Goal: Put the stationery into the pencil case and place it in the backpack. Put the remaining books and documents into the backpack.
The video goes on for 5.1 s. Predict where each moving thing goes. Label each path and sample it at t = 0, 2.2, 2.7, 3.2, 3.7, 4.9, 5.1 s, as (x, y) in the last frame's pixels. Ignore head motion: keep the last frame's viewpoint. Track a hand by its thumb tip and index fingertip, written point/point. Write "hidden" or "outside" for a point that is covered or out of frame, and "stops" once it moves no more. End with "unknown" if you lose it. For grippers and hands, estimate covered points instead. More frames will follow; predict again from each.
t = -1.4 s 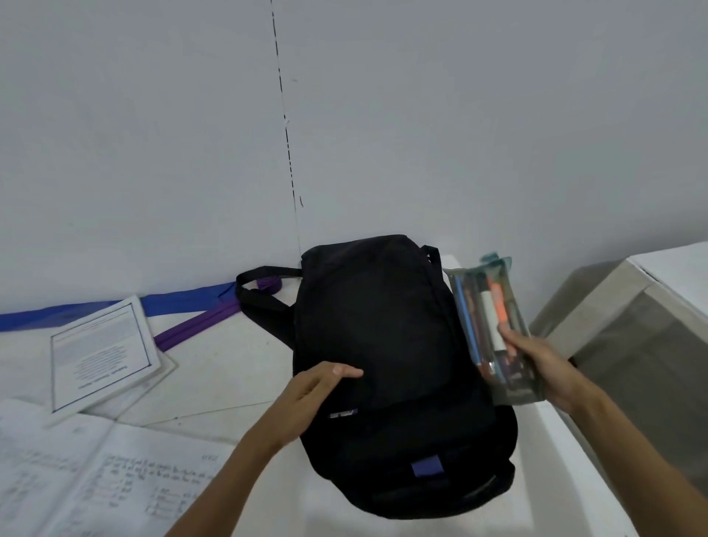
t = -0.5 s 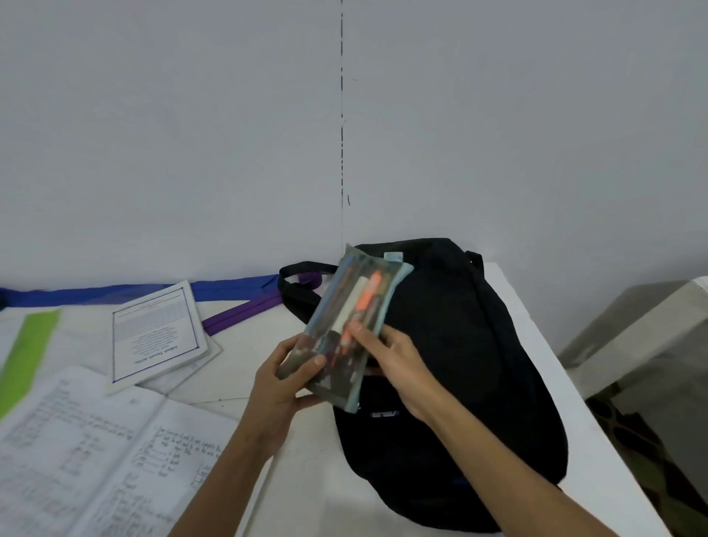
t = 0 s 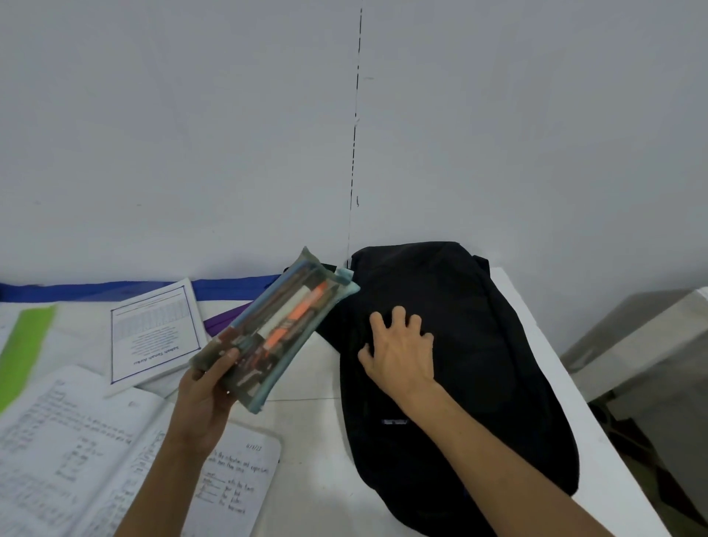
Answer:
black backpack: (454, 382) (446, 353) (450, 366) (459, 355) (435, 335) (432, 344) (432, 344)
left hand: (237, 353)/(239, 338) (379, 288)/(387, 290) (356, 366)/(387, 321) (372, 295)/(389, 294) (355, 266)/(354, 268) (72, 426)/(78, 419) (48, 425)/(64, 402)
right hand: (366, 348)/(382, 332) (407, 335)/(417, 355) (541, 366)/(518, 321) (542, 287)/(531, 304) (486, 271)/(481, 283) (228, 391)/(228, 370) (172, 392)/(175, 368)

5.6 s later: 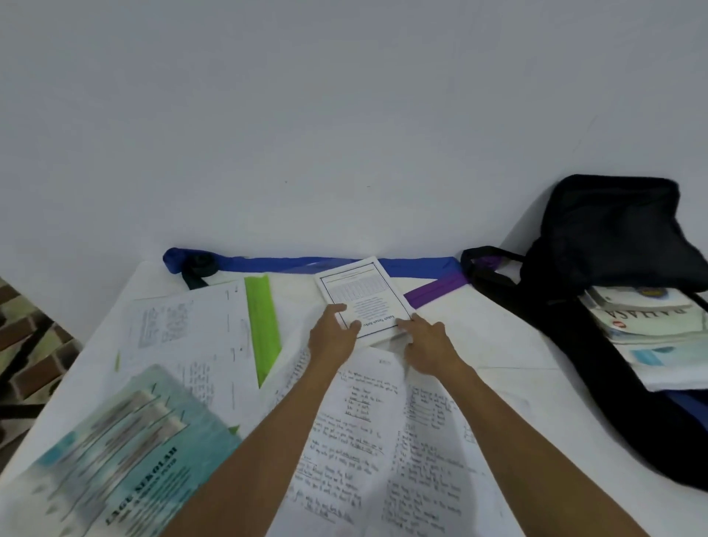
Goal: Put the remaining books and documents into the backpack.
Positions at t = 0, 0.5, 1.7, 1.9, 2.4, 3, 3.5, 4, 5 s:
small white Buku Latihan exercise book: (364, 299) (398, 278) outside outside (707, 344) (623, 284) (620, 293) hidden hidden
bunch of cream textbooks: (647, 310) (647, 310) (647, 310) (647, 310) (669, 265) (680, 260) (684, 266) (673, 297) (651, 314)
left hand: (356, 319)/(343, 305) (391, 274)/(388, 264) (622, 310)/(622, 289) (612, 306)/(604, 292) (643, 250)/(616, 247) (649, 255)/(630, 249) (646, 263)/(629, 257) (624, 308)/(606, 290) (292, 394)/(281, 370)
right hand: (414, 342)/(398, 319) (425, 302)/(420, 282) outside outside outside (645, 289)/(636, 280) (651, 305)/(646, 304) (664, 313)/(654, 317) (426, 380)/(423, 364)

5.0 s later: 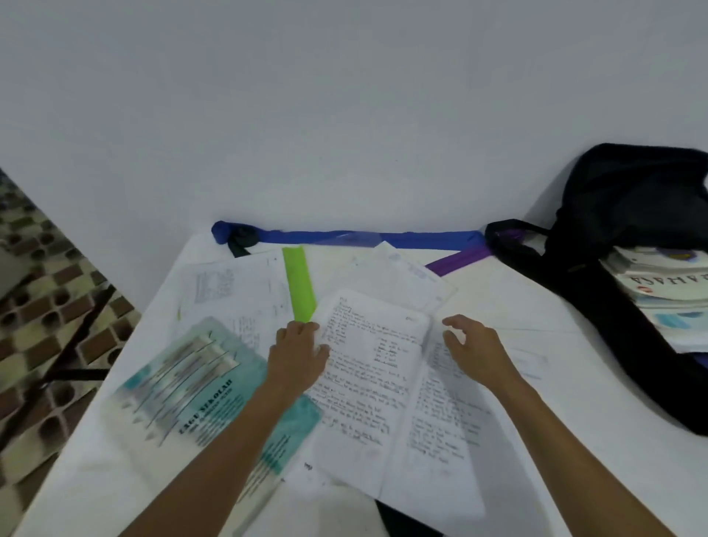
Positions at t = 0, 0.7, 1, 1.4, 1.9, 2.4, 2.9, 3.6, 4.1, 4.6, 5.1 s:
teal and white Buku Nota notebook: (407, 404) (410, 403) (416, 384) (414, 360) (434, 321) (481, 348) (476, 276) (475, 275) (506, 306) outside outside
left hand: (326, 341)/(315, 323) (337, 320)/(305, 316) (341, 303)/(333, 285) (337, 275)/(328, 264) (385, 229)/(395, 225) (440, 339)/(416, 325) (419, 275)/(419, 257) (397, 301)/(385, 300) (421, 296)/(419, 274) (625, 317)/(621, 306) (676, 311)/(671, 282)
right hand: (447, 332)/(445, 321) (432, 352)/(448, 327) (440, 336)/(456, 313) (535, 309)/(527, 319) (529, 320)/(517, 306) (532, 324)/(506, 322) (544, 254)/(521, 243) (496, 295)/(495, 278) (660, 302)/(598, 294) outside outside

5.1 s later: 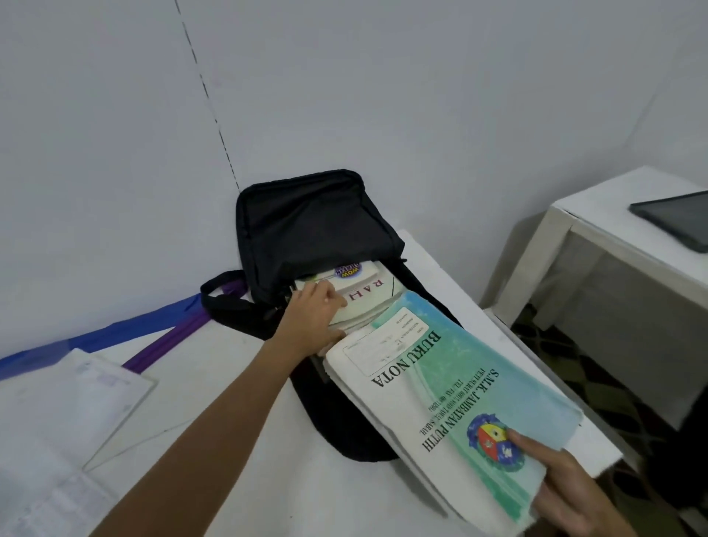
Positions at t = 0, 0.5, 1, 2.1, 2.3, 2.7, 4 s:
teal and white Buku Nota notebook: (448, 410) (451, 402) (458, 408) (361, 308) (358, 308) (360, 303) (354, 322)
bunch of cream textbooks: (354, 286) (355, 286) (356, 282) (363, 252) (365, 254) (363, 260) (334, 294)
left hand: (347, 331)/(343, 302) (350, 333)/(356, 290) (323, 318)/(349, 308) (327, 270)/(359, 264) (328, 273)/(362, 268) (330, 276)/(366, 272) (179, 419)/(186, 392)
right hand: (513, 460)/(481, 408) (507, 454)/(485, 409) (535, 462)/(493, 415) (365, 314)/(362, 306) (350, 322)/(351, 314) (351, 306)/(351, 297) (266, 380)/(257, 397)

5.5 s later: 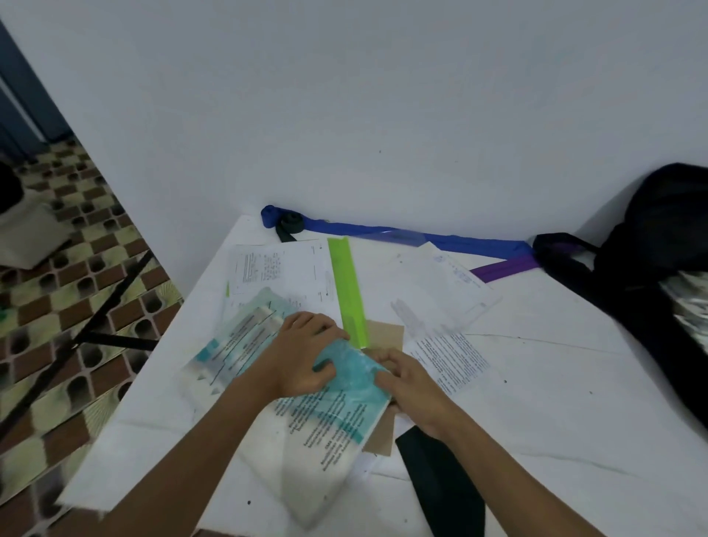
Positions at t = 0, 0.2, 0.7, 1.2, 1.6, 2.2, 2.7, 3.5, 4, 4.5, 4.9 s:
stained blue and white Buku Nota notebook: (293, 399) (330, 391) (389, 337) (426, 297) (458, 320) (466, 306) (504, 301) outside outside outside outside
bunch of cream textbooks: (688, 299) (688, 299) (688, 299) (688, 299) (688, 299) (688, 299) (688, 299) (688, 299) (688, 299) outside outside
left hand: (330, 364)/(344, 339) (318, 344)/(324, 319) (338, 321)/(331, 308) (426, 287)/(433, 259) (404, 306)/(385, 283) (411, 328)/(407, 299) (427, 315)/(419, 302) (654, 331)/(646, 311) outside outside outside
right hand: (376, 378)/(365, 367) (417, 370)/(402, 359) (465, 372)/(459, 350) (438, 301)/(427, 281) (487, 327)/(484, 293) (497, 319)/(505, 304) (546, 308)/(539, 290) outside outside outside outside

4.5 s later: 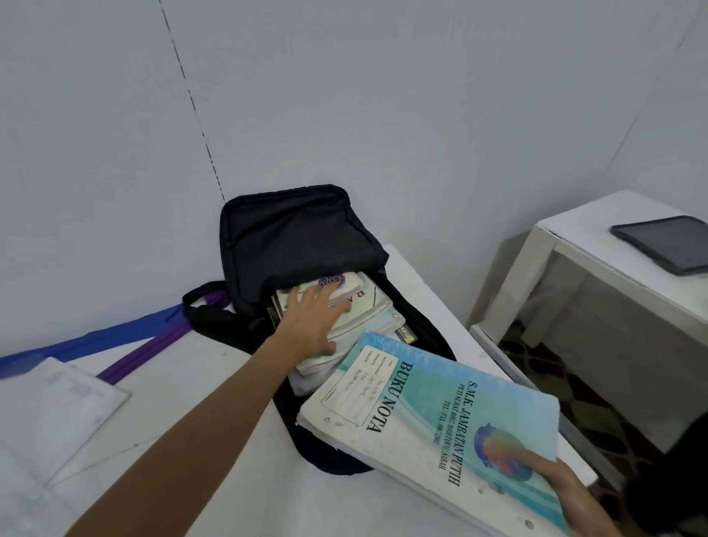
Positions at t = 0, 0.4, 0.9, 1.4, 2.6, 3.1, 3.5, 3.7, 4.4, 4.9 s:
stained blue and white Buku Nota notebook: (437, 432) (434, 418) (388, 367) (342, 323) (344, 328) (343, 333) (343, 333) (343, 333) hidden hidden
bunch of cream textbooks: (337, 297) (334, 296) (343, 269) (346, 274) (339, 289) (342, 295) stops
left hand: (333, 342)/(343, 305) (320, 337)/(322, 329) (319, 293)/(335, 287) (306, 298)/(330, 293) (306, 316)/(342, 308) (300, 345)/(307, 304) (139, 442)/(146, 408) outside outside outside
right hand: (507, 479)/(480, 431) (489, 444)/(473, 422) (431, 386)/(428, 366) (341, 318)/(348, 308) (333, 328)/(333, 353) (349, 351)/(342, 364) (259, 395)/(246, 409) (143, 447)/(134, 462) outside outside/(30, 419)

